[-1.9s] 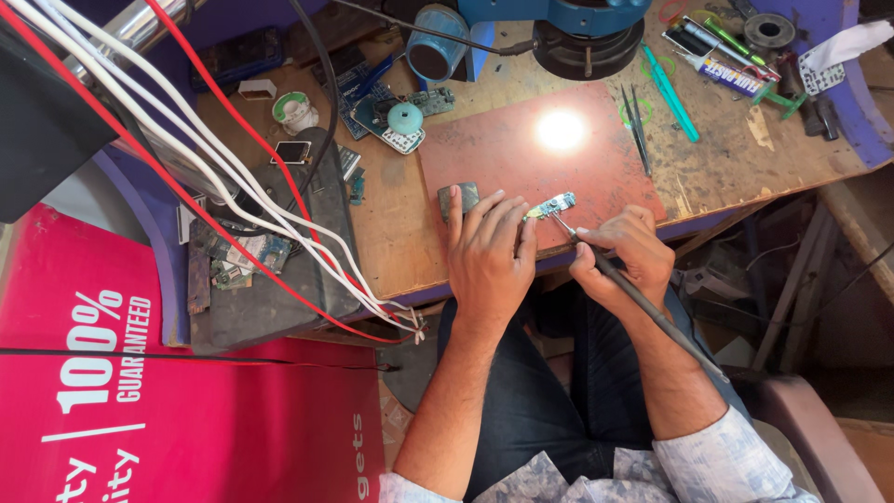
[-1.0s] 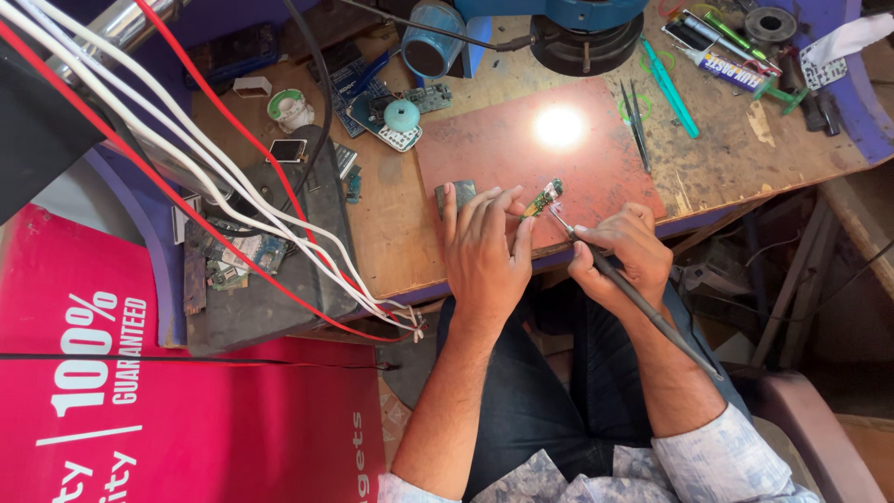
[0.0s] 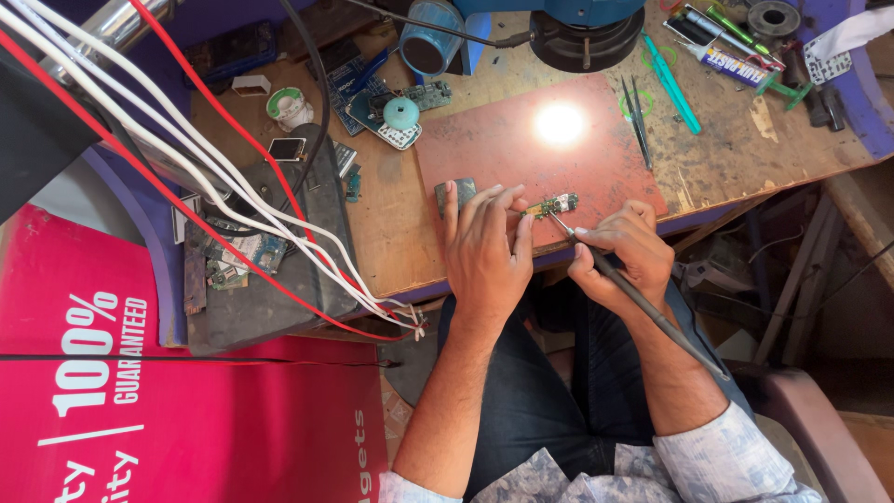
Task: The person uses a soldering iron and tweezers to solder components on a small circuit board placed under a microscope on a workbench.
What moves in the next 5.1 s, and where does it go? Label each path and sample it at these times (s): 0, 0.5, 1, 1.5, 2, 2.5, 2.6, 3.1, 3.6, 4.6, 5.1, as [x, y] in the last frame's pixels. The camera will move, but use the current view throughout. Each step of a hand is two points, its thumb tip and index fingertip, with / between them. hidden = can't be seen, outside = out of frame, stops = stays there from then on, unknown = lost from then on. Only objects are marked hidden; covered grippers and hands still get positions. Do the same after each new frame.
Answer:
black soldering iron: [623, 285] [623, 285] [624, 285] [785, 279] outside outside outside [637, 295] [626, 298] stops
right hand: [580, 243]/[583, 235] [581, 244]/[583, 235] [582, 243]/[585, 234] [779, 199]/[786, 195] outside outside outside [595, 253]/[601, 238] [581, 250]/[586, 237] stops

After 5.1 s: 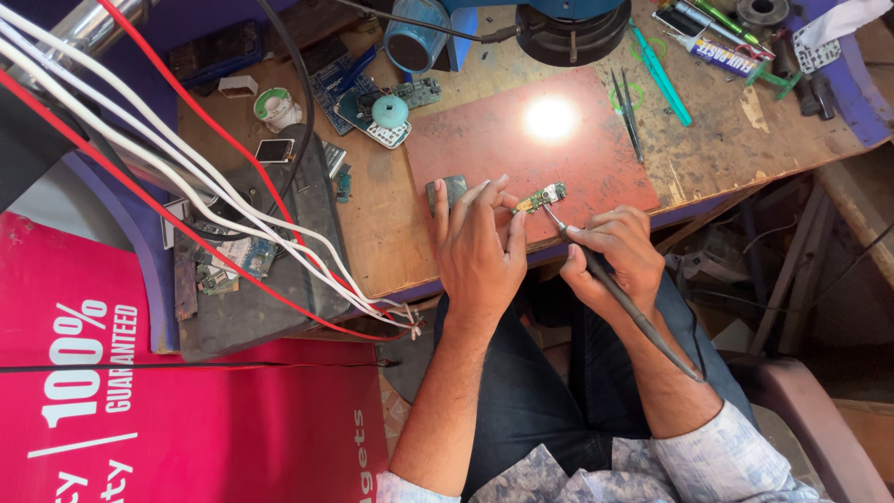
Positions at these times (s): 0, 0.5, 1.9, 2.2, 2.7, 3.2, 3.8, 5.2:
left hand: [519, 211]/[502, 178] [518, 213]/[502, 178] [519, 213]/[501, 181] [519, 213]/[501, 181] [519, 212]/[503, 181] [518, 213]/[502, 181] [518, 213]/[502, 181] [520, 216]/[510, 206]

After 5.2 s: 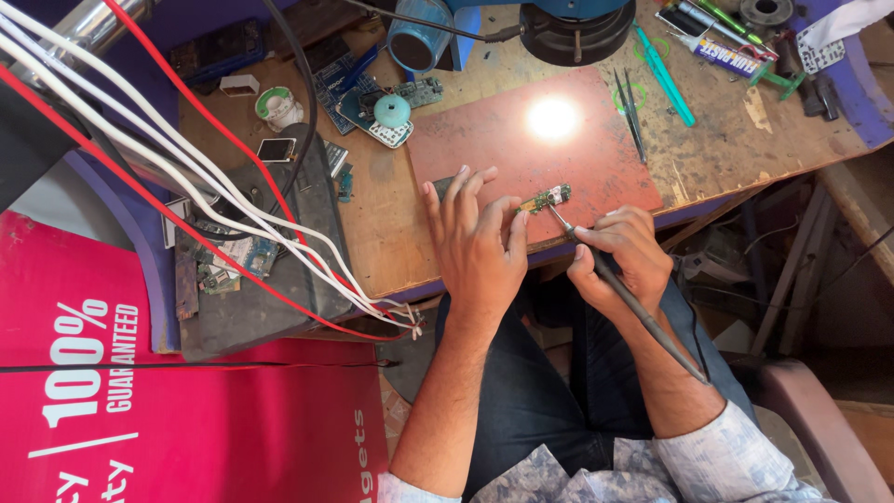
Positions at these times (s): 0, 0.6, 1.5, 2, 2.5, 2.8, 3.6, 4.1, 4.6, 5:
black soldering iron: [620, 289] [619, 290] [619, 291] [622, 291] [617, 289] [616, 289] [618, 291] [640, 292] [634, 280] [637, 284]
right hand: [579, 244]/[583, 233] [580, 246]/[581, 235] [576, 245]/[580, 234] [581, 244]/[584, 232] [573, 247]/[574, 236] [573, 246]/[574, 234] [574, 248]/[574, 238] [594, 239]/[596, 227] stops

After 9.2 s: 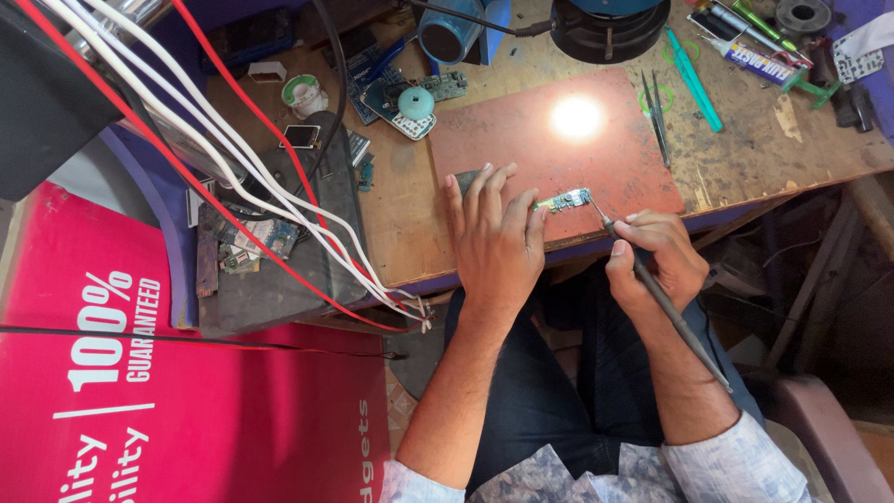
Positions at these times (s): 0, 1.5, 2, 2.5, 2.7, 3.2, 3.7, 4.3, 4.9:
teal solder wire spool: [415, 103] [424, 109] [476, 202] [537, 237] [554, 245] [553, 249] [560, 251] stops
left hand: [543, 209]/[532, 195] [440, 109]/[411, 80] [498, 177]/[510, 177] [549, 219]/[545, 212] [556, 220]/[552, 217] [549, 235]/[558, 217] [553, 239]/[557, 216] [558, 233]/[555, 216] [561, 235]/[555, 227]
right hand: [620, 239]/[621, 225] [620, 238]/[621, 224] [621, 238]/[625, 224] [617, 243]/[620, 228] [616, 242]/[620, 227] [606, 243]/[607, 225] stops

